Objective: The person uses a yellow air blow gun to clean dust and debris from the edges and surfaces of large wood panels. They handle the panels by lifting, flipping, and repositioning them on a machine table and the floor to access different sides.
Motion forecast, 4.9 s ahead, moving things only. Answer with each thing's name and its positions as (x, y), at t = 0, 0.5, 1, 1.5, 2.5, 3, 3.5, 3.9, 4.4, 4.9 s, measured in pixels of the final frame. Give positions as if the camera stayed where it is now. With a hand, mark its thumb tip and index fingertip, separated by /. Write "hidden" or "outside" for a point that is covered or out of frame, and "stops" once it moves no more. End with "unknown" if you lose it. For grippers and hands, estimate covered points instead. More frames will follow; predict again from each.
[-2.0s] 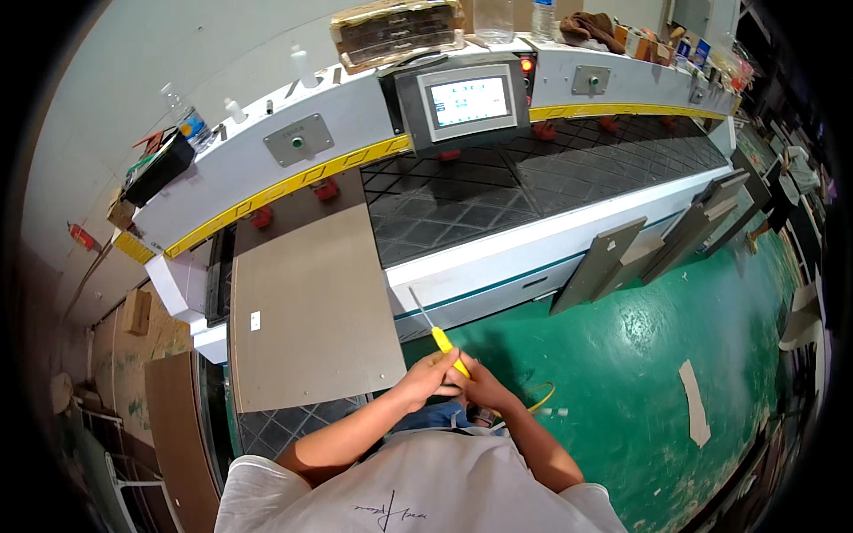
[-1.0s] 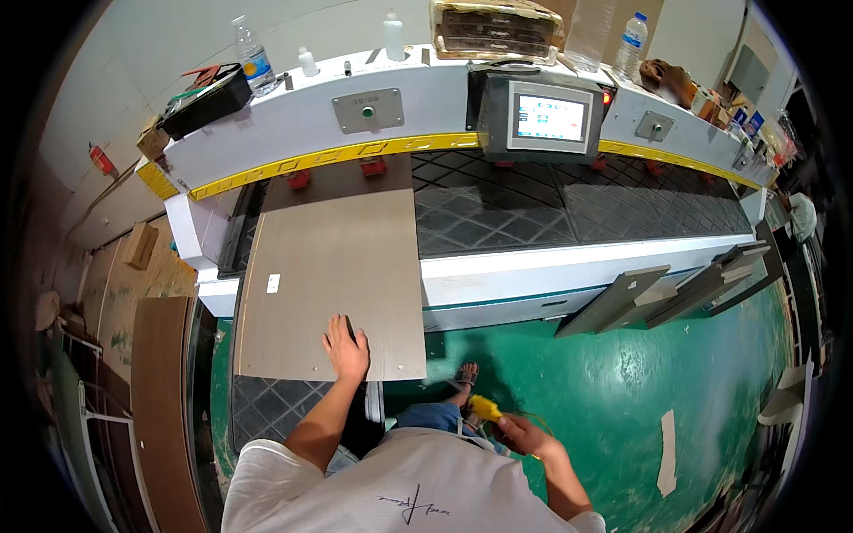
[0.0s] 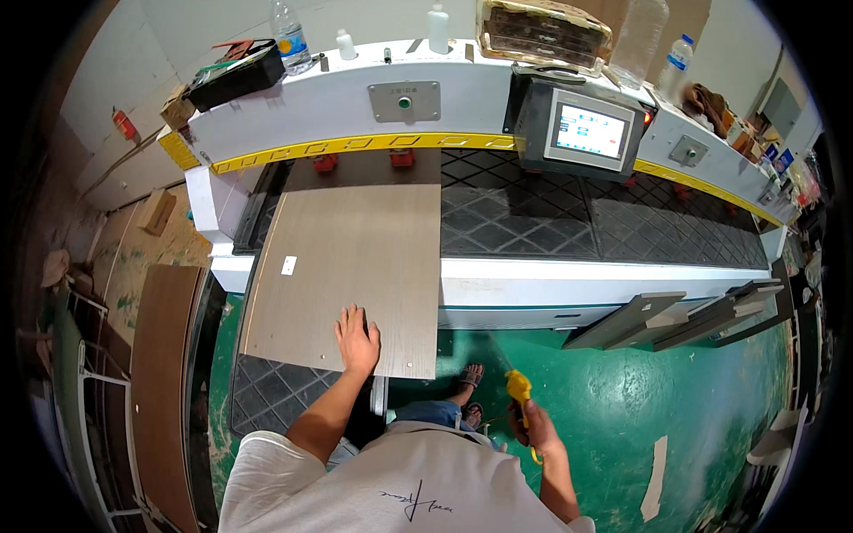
yellow air blow gun: (518, 388) (548, 378) (511, 403) (504, 402) (523, 338) (493, 402) (503, 352) (470, 313) (399, 264) (363, 240)
grey-brown wood panel with white label: (353, 264) (353, 264) (353, 264) (353, 264) (342, 264) (350, 270) (328, 336) (315, 355) stops
left hand: (372, 325)/(360, 310) (372, 326)/(361, 311) (372, 326)/(361, 310) (373, 325)/(360, 309) (443, 333)/(428, 307) (429, 353)/(414, 319) (337, 481)/(333, 455) (277, 494)/(274, 503) (264, 491)/(278, 497) (250, 482)/(247, 486)
right hand: (529, 400)/(509, 414) (554, 392)/(530, 401) (525, 412)/(507, 426) (518, 409)/(507, 429) (531, 350)/(514, 365) (507, 410)/(491, 422) (510, 370)/(509, 378) (477, 322)/(483, 329) (399, 271)/(415, 274) (372, 258)/(376, 254)

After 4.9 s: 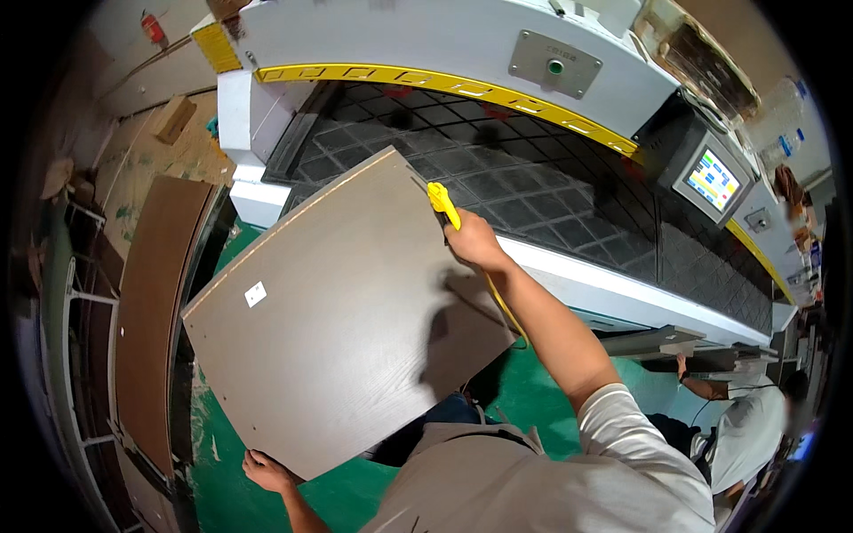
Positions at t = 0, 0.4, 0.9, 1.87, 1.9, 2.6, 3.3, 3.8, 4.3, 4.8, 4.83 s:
yellow air blow gun: (441, 200) (497, 247) (621, 367) (587, 387) (583, 386) (535, 329) (522, 335) (537, 331) (611, 177) (570, 107) (569, 109)
grey-brown wood panel with white label: (346, 312) (360, 311) (486, 311) (496, 286) (494, 284) (438, 241) (430, 224) (435, 219) (430, 220) stops
left hand: (251, 451)/(246, 452) (228, 418)/(235, 426) (330, 338)/(318, 322) (365, 394)/(377, 389) (358, 392)/(367, 386) (436, 380)/(404, 338) (426, 362)/(394, 317) (430, 359)/(395, 313) (431, 362)/(397, 321) stops
right hand: (450, 225)/(452, 219) (496, 272)/(495, 260) (598, 379)/(602, 372) (545, 406)/(550, 392) (540, 405)/(546, 391) (512, 360)/(507, 358) (515, 348)/(517, 347) (531, 347)/(540, 347) (586, 201)/(584, 188) (544, 138)/(544, 130) (541, 142)/(540, 133)

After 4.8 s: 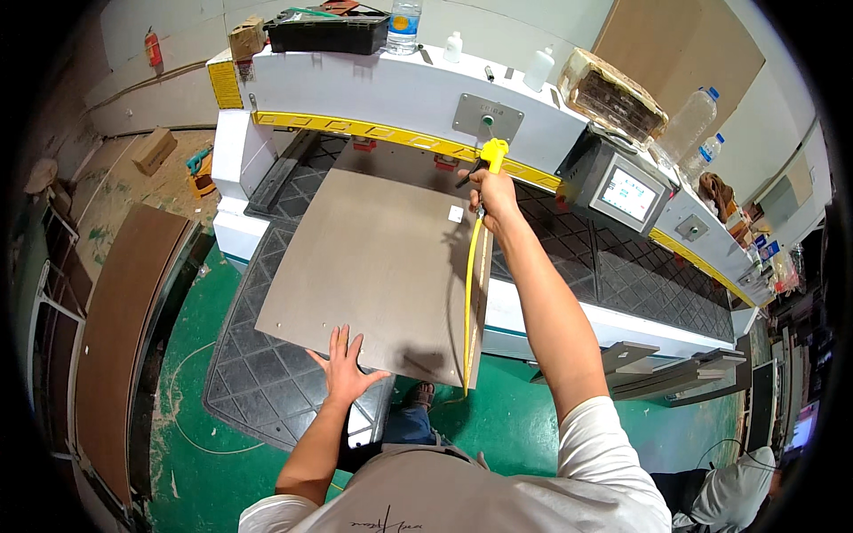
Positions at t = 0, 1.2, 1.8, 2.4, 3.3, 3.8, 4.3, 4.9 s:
yellow air blow gun: (494, 153) (459, 391) (465, 415) (502, 426) (533, 430) (563, 426) (517, 434) (514, 429)
left hand: (388, 377)/(359, 339) (380, 372)/(350, 330) (377, 368)/(343, 323) (374, 366)/(345, 328) (386, 374)/(373, 341) stops
right hand: (473, 179)/(474, 174) (464, 412)/(468, 404) (470, 437)/(469, 432) (493, 444)/(487, 446) (530, 443)/(513, 429) (558, 440)/(534, 436) (522, 449)/(501, 451) (524, 441)/(494, 433)

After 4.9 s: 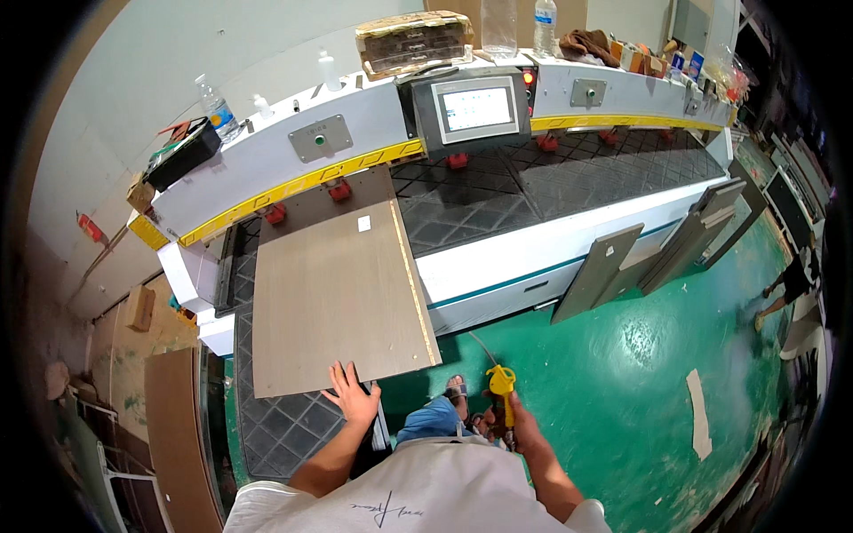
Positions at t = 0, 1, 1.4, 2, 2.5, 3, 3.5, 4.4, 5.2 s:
yellow air blow gun: (503, 382) (488, 397) (482, 404) (500, 387) (484, 406) (474, 417) (475, 419) (543, 388) (461, 308)
grey-brown wood panel with white label: (336, 284) (336, 284) (336, 284) (336, 284) (336, 284) (336, 284) (336, 284) (328, 280) (322, 359)
right hand: (516, 390)/(487, 395) (505, 399)/(481, 404) (503, 404)/(488, 420) (510, 398)/(490, 409) (498, 413)/(490, 431) (488, 423)/(485, 437) (489, 423)/(485, 436) (558, 395)/(528, 397) (464, 321)/(473, 341)

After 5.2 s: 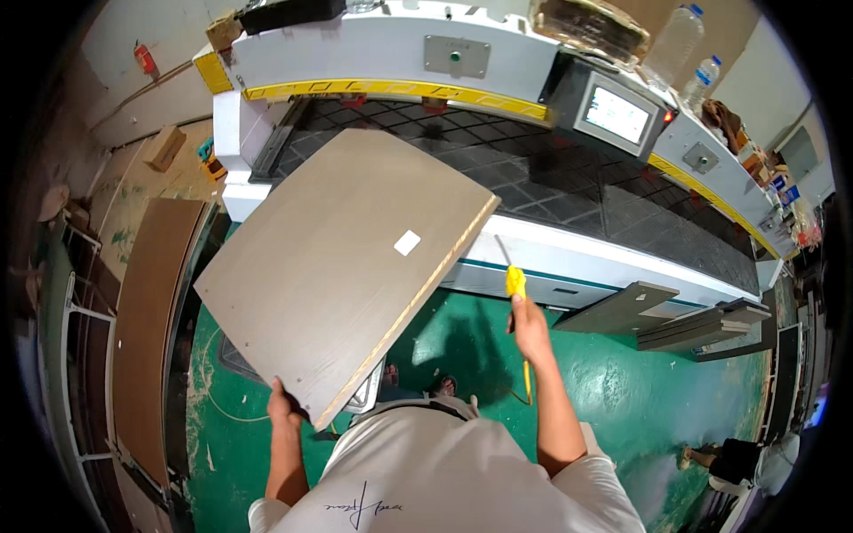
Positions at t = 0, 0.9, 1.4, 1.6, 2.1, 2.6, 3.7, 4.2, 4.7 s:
yellow air blow gun: (516, 282) (385, 216) (428, 229) (425, 253) (487, 337) (555, 450) (631, 509) hidden hidden
grey-brown wood panel with white label: (340, 264) (292, 308) (297, 305) (304, 298) (367, 351) (503, 392) (732, 455) (723, 442) (742, 380)
left hand: (275, 377)/(288, 377) (205, 413)/(217, 425) (191, 364)/(199, 377) (189, 359)/(198, 375) (205, 362)/(208, 367) (333, 410)/(322, 379) (763, 448)/(763, 444) (739, 444)/(740, 440) (745, 387)/(742, 386)
right hand: (515, 297)/(510, 318) (384, 222)/(393, 243) (422, 249)/(428, 248) (418, 267)/(429, 265) (479, 351)/(484, 359) (548, 456)/(540, 454) (639, 502)/(635, 490) (693, 454)/(689, 442) (717, 401)/(711, 395)

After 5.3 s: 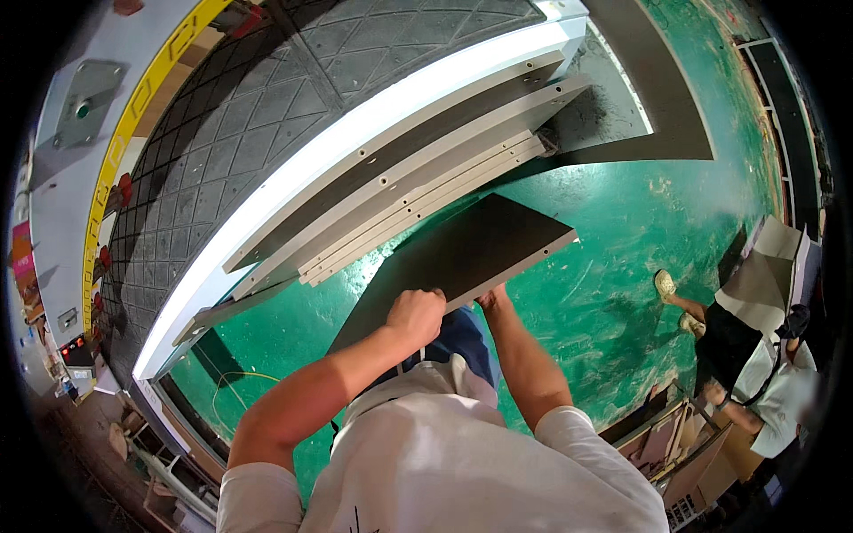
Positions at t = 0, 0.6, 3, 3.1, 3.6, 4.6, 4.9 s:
yellow air blow gun: hidden hidden (228, 445) (226, 457) (240, 524) outside outside
grey-brown wood panel with white label: (453, 260) (448, 243) hidden hidden hidden hidden hidden
left hand: (433, 311)/(431, 299) (443, 259)/(443, 248) (283, 499)/(284, 497) (286, 504)/(286, 502) (298, 498)/(297, 496) (317, 527)/(317, 525) outside
right hand: (489, 249)/(471, 244) (487, 214)/(467, 209) (229, 447)/(230, 443) (229, 459)/(231, 455) (237, 523)/(241, 524) outside outside

